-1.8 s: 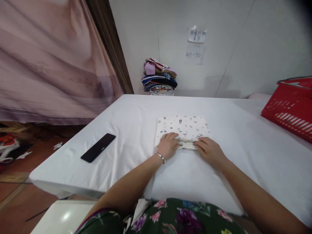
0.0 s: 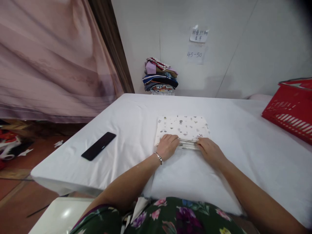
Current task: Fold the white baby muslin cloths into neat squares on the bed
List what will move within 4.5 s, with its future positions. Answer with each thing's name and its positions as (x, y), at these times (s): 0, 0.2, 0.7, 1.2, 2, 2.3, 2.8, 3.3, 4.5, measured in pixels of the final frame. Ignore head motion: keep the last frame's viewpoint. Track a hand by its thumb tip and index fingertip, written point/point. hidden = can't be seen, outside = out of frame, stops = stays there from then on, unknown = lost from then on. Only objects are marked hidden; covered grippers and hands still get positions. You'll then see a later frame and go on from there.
left hand: (178, 142)/(179, 142) (179, 141)/(179, 141) (177, 142)/(179, 142) (165, 141)/(172, 135) (165, 141)/(168, 140) (164, 141)/(167, 141) (165, 143)/(167, 144) (164, 143)/(167, 144) (174, 125)/(171, 120)
right hand: (199, 145)/(196, 144) (198, 146)/(196, 138) (203, 145)/(197, 140) (205, 144)/(198, 140) (203, 145)/(197, 140) (203, 146)/(197, 142) (202, 147)/(196, 144) (205, 149)/(199, 145) (191, 128)/(192, 121)

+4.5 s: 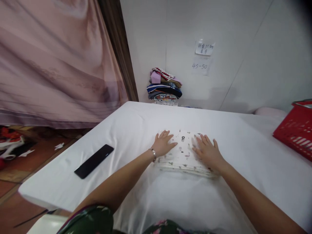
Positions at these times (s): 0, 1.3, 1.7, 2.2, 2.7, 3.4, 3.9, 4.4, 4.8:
white patterned muslin cloth: (186, 150) (186, 150) (186, 151) (186, 151) (188, 152) (180, 139) (182, 144) (177, 144) (175, 146)
left hand: (176, 144)/(174, 136) (178, 142)/(174, 133) (164, 140)/(160, 133) (167, 144)/(161, 145) (165, 146)/(163, 141) (155, 130)/(156, 132) (158, 139)/(155, 134) (150, 139)/(153, 139) (154, 144)/(153, 138)
right hand: (194, 148)/(196, 139) (176, 142)/(178, 133) (207, 140)/(211, 135) (208, 145)/(209, 148) (206, 146)/(205, 146) (200, 141)/(209, 138) (200, 149)/(208, 141) (170, 153)/(167, 144) (155, 148)/(154, 135)

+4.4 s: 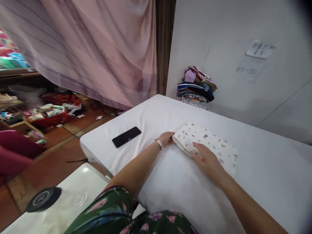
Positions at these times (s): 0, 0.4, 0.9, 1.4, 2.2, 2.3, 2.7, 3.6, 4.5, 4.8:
left hand: (174, 133)/(177, 134) (177, 139)/(177, 133) (175, 141)/(177, 133) (177, 139)/(175, 134) (177, 135)/(174, 134) (177, 136)/(174, 134) (176, 137)/(173, 133) (174, 137)/(174, 133) (175, 134)/(173, 130) (175, 135)/(172, 129)
right hand: (194, 153)/(192, 143) (177, 143)/(179, 131) (181, 139)/(180, 130) (180, 141)/(176, 133) (179, 142)/(177, 132) (180, 144)/(180, 133) (210, 168)/(209, 153) (233, 147)/(229, 141) (237, 145)/(234, 138) (212, 161)/(210, 150)

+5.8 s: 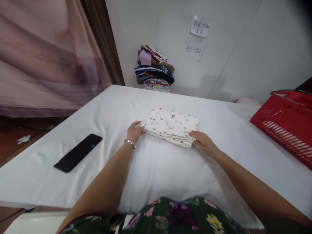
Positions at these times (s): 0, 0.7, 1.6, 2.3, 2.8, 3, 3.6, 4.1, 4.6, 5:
white patterned muslin cloth: (171, 126) (171, 127) (171, 127) (171, 127) (172, 127) (171, 127) (171, 128) (175, 129) (178, 139) (178, 139)
left hand: (144, 127)/(141, 122) (144, 127)/(142, 123) (144, 127)/(141, 123) (145, 130)/(143, 124) (144, 130)/(143, 124) (144, 130)/(143, 124) (143, 129)/(143, 125) (146, 134)/(146, 129) (146, 153)/(147, 143) (166, 135)/(162, 124)
right hand: (195, 141)/(189, 136) (192, 148)/(187, 138) (188, 153)/(184, 144) (194, 150)/(187, 143) (196, 144)/(189, 139) (195, 149)/(188, 143) (192, 136)/(192, 142) (196, 135)/(193, 135) (200, 146)/(199, 145) (192, 134)/(194, 123)

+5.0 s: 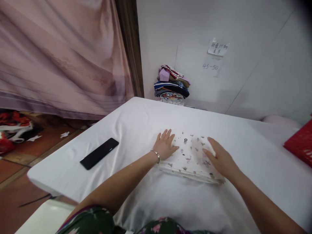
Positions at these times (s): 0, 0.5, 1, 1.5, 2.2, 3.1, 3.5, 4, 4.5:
white patterned muslin cloth: (189, 155) (189, 155) (188, 154) (189, 154) (189, 152) (185, 144) (184, 146) (185, 147) (190, 148)
left hand: (177, 148)/(174, 136) (177, 149)/(174, 139) (165, 140)/(159, 135) (167, 137)/(164, 139) (169, 134)/(165, 131) (163, 142)/(159, 137) (163, 128)/(160, 123) (150, 129)/(148, 133) (162, 138)/(164, 143)
right hand: (206, 151)/(208, 140) (198, 153)/(199, 144) (212, 146)/(218, 143) (210, 142)/(213, 141) (209, 140)/(214, 135) (192, 131)/(192, 125) (195, 140)/(198, 141) (191, 133)/(192, 136) (195, 135)/(197, 137)

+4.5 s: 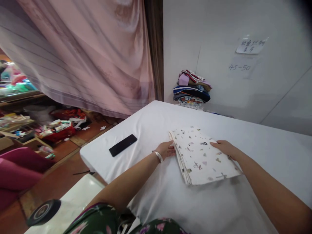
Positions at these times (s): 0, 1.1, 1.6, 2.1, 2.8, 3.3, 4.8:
white patterned muslin cloth: (202, 155) (208, 158) (207, 158) (209, 158) (206, 159) stops
left hand: (174, 140)/(175, 145) (185, 150)/(183, 146) (178, 133)/(177, 130) (178, 134)/(179, 131) (178, 135)/(180, 133) (180, 135)/(180, 131) (186, 178)/(185, 177)
right hand: (210, 143)/(214, 145) (187, 163)/(185, 151) (186, 135)/(187, 129) (181, 139)/(182, 133) (183, 137)/(182, 134) (193, 152)/(192, 145) (199, 182)/(192, 177)

